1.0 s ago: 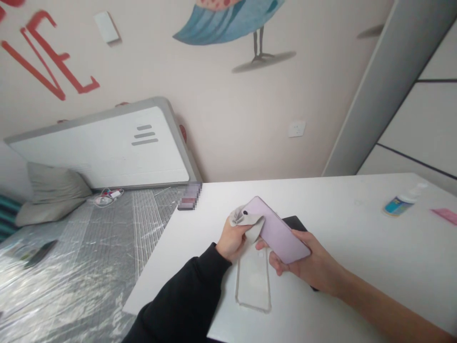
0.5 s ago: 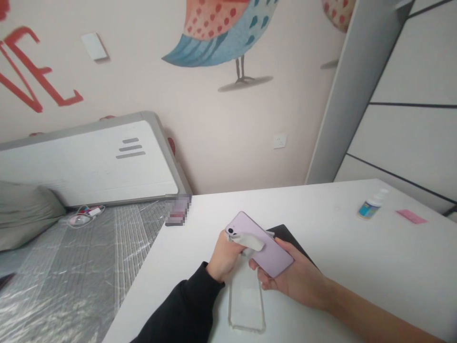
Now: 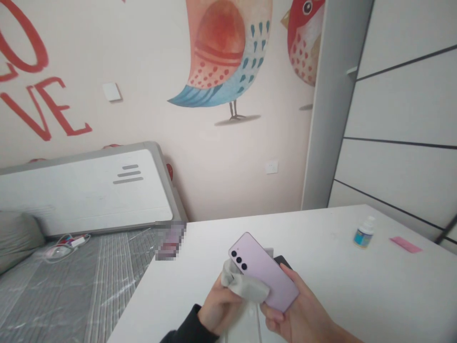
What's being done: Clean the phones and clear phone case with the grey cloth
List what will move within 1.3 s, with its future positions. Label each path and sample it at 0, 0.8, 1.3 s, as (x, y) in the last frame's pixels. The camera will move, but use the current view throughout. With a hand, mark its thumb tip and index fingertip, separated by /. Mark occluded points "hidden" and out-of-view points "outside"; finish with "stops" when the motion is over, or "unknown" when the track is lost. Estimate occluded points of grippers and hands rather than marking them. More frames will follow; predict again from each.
lilac smartphone: (264, 271) (272, 264) (264, 279)
grey cloth: (243, 283) (238, 272) (243, 283)
left hand: (248, 296)/(250, 274) (244, 269)/(245, 256) (254, 273)/(257, 274)
right hand: (274, 266)/(259, 279) (283, 259)/(260, 264) (272, 273)/(254, 298)

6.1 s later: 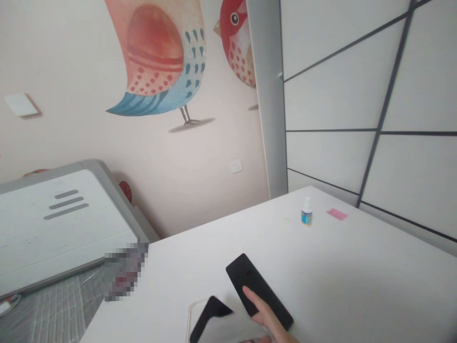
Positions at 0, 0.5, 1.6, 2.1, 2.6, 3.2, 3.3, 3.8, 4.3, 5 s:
lilac smartphone: hidden (284, 317) (282, 280) (275, 288) stops
grey cloth: hidden (168, 303) (170, 292) (173, 289) (177, 321) (232, 261) (232, 259) (237, 249) (213, 280) (209, 302)
clear phone case: (196, 319) (196, 319) (196, 319) (196, 319) (196, 319) outside outside (197, 322) (200, 329) (197, 316)

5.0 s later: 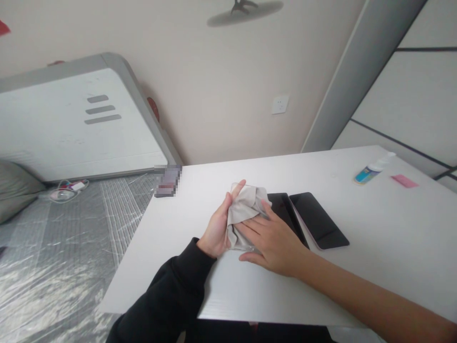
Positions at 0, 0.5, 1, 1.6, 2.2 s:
grey cloth: (246, 215) (240, 219) (261, 201) (246, 219) (256, 207)
clear phone case: (241, 221) (224, 200) (255, 217) (241, 203) (251, 207)
left hand: (230, 190)/(244, 181) (209, 180)/(213, 170) (244, 191)/(246, 179) (226, 187)/(231, 175) (232, 188)/(239, 175)
right hand: (234, 260)/(231, 225) (230, 285)/(232, 237) (234, 259)/(240, 196) (231, 302)/(228, 227) (239, 275)/(238, 208)

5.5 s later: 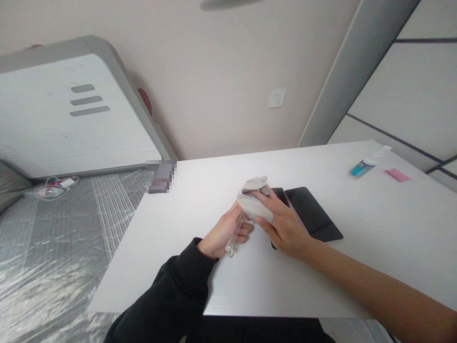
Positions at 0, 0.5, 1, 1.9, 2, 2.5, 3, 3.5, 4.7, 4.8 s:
grey cloth: (256, 198) (257, 198) (255, 200) (250, 203) (240, 213) (250, 200) (251, 209) (231, 225) (241, 227) (238, 225)
clear phone case: (241, 227) (237, 228) (241, 227) (240, 217) (236, 205) (238, 216) (245, 215) (245, 202) stops
left hand: (250, 198)/(251, 214) (255, 202)/(254, 220) (251, 202)/(250, 209) (232, 190)/(246, 182) (224, 185)/(232, 174) (236, 191)/(249, 182) (240, 202)/(246, 185) (227, 203)/(246, 182) (228, 202)/(241, 180) (227, 199)/(240, 179)
right hand: (256, 223)/(241, 208) (255, 216)/(242, 198) (255, 221)/(240, 206) (242, 237)/(234, 202) (236, 271)/(221, 229) (246, 234)/(244, 183) (258, 212)/(245, 209) (239, 244)/(222, 229) (231, 278)/(224, 215) (232, 275)/(222, 221)

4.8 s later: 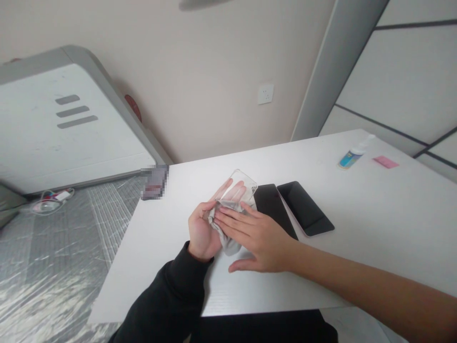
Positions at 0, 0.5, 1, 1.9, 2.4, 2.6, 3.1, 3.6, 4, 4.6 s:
grey cloth: (230, 225) (232, 216) (234, 208) (242, 204) (232, 230) (236, 219) (237, 213) (231, 218) (240, 210) (240, 208)
clear phone case: (235, 198) (236, 195) (235, 201) (230, 211) (235, 202) (226, 201) (230, 211) (224, 199) (232, 211) (232, 210)
left hand: (217, 201)/(230, 179) (217, 198)/(231, 180) (218, 199)/(232, 181) (221, 200)/(236, 186) (219, 203)/(233, 184) (215, 201)/(226, 181) (221, 202)/(233, 187) (211, 199)/(222, 180) (222, 201)/(236, 186) (221, 201)/(231, 187)
right hand: (226, 276)/(214, 222) (228, 249)/(220, 209) (233, 231)/(225, 202) (238, 216)/(233, 189) (229, 260)/(216, 234) (241, 221)/(228, 214) (230, 242)/(223, 204) (239, 223)/(227, 215) (230, 235)/(230, 198) (234, 222)/(230, 193)

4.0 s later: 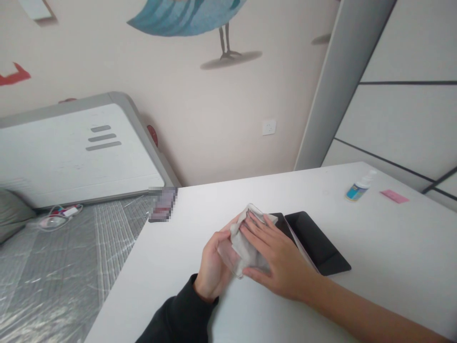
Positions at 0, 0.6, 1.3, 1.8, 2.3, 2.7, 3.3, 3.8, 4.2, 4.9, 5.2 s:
lilac smartphone: (317, 242) (317, 242) (317, 242) (317, 242) (317, 242) (317, 242) (317, 242) (316, 239) (303, 236) (232, 232) (230, 229)
grey cloth: (249, 240) (248, 238) (244, 247) (242, 255) (235, 245) (244, 297) (388, 244) stops
clear phone case: (241, 241) (241, 239) (244, 234) (243, 232) (237, 234) (234, 275) (218, 253) (235, 230) (234, 231) (221, 228) (220, 225)
left hand: (232, 230)/(246, 215) (230, 229)/(240, 215) (231, 231)/(242, 216) (231, 229)/(241, 215) (221, 226)/(234, 214) (216, 261)/(238, 248) (207, 251)/(214, 230) (226, 226)/(232, 216) (232, 238)/(227, 220) (226, 231)/(228, 214) (223, 226)/(227, 214)
right hand: (239, 268)/(239, 227) (242, 253)/(239, 221) (239, 272)/(234, 230) (236, 298)/(230, 237) (236, 282)/(225, 241) (261, 318)/(242, 307) (339, 260)/(332, 226) (322, 257)/(318, 221) (319, 251)/(310, 218) (235, 251)/(236, 221) (248, 238)/(241, 222)

